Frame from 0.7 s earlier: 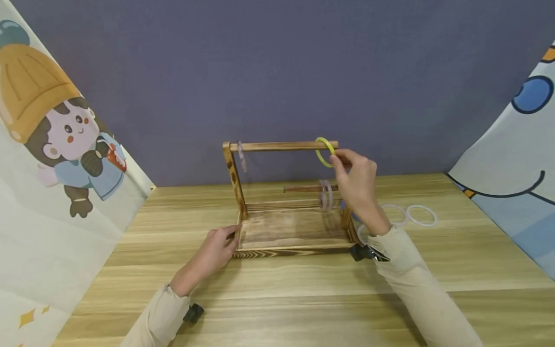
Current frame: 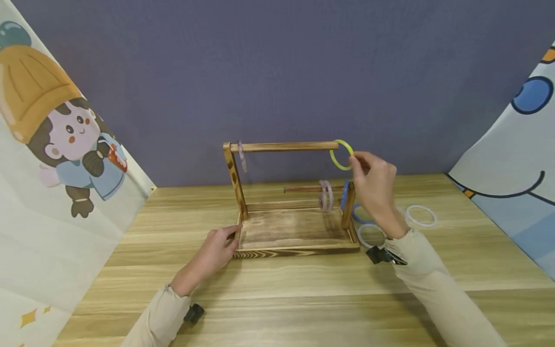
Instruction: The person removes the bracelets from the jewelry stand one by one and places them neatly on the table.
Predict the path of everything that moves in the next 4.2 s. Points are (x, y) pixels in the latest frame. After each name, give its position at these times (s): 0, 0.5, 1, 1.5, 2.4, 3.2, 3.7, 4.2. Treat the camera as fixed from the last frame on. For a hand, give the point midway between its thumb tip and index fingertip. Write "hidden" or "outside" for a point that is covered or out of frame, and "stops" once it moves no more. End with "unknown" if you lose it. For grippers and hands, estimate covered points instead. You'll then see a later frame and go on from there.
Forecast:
yellow bangle: (342, 155) (363, 165) (383, 189) (397, 205) (403, 230) (402, 239) stops
right hand: (355, 155) (378, 168) (400, 186) (415, 200) (419, 223) (418, 237) stops

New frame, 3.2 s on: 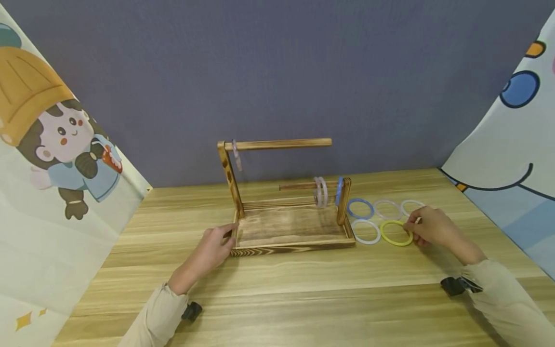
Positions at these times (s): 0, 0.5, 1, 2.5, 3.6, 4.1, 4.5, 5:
right hand: (411, 231) (411, 231) (410, 230) (368, 193) (271, 169) (248, 165) (239, 168) (243, 164)

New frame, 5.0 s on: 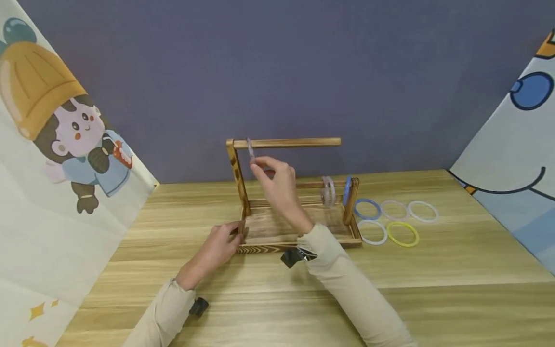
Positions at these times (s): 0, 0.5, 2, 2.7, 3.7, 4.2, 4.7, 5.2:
translucent bangle with dark patch: (251, 153) (257, 153) (278, 152) (305, 151) (335, 149) (354, 152) (377, 170) (396, 190)
right hand: (252, 162) (258, 161) (280, 160) (310, 156) (342, 153) (364, 155) (394, 171) (415, 189)

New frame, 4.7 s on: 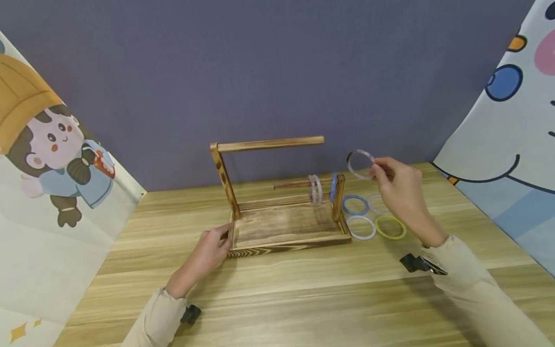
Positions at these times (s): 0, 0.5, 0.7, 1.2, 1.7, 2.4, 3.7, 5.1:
translucent bangle with dark patch: (362, 164) (381, 182) (388, 189) (400, 202) (411, 210) (421, 220) hidden (418, 227)
right hand: (377, 164) (398, 180) (407, 186) (420, 199) (435, 207) (442, 217) unknown

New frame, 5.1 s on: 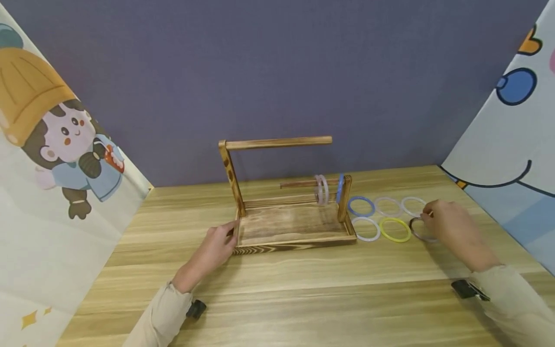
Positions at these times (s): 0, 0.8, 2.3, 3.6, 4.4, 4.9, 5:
translucent dusty pink bangle: (319, 190) (319, 190) (318, 189) (307, 191) (293, 192) (286, 193) (285, 194)
right hand: (427, 217) (344, 197) (321, 196) (312, 198) (301, 199) (293, 200) (293, 201)

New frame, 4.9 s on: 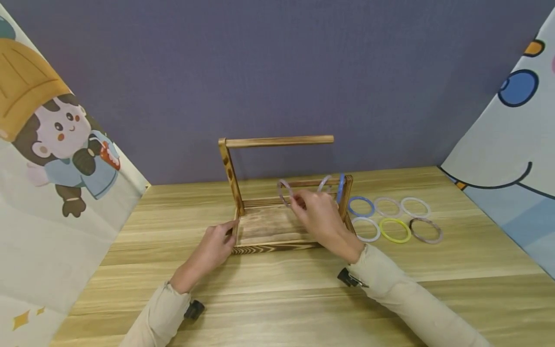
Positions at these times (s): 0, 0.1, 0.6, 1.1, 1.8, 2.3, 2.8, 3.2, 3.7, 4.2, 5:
translucent dusty pink bangle: (286, 193) (285, 194) (286, 207) (298, 218) (333, 231) (362, 232) (376, 244) (377, 250) (377, 255) stops
right hand: (294, 200) (293, 201) (298, 209) (315, 219) (351, 228) (379, 228) (391, 235) (389, 242) (389, 250) (386, 251) (384, 246)

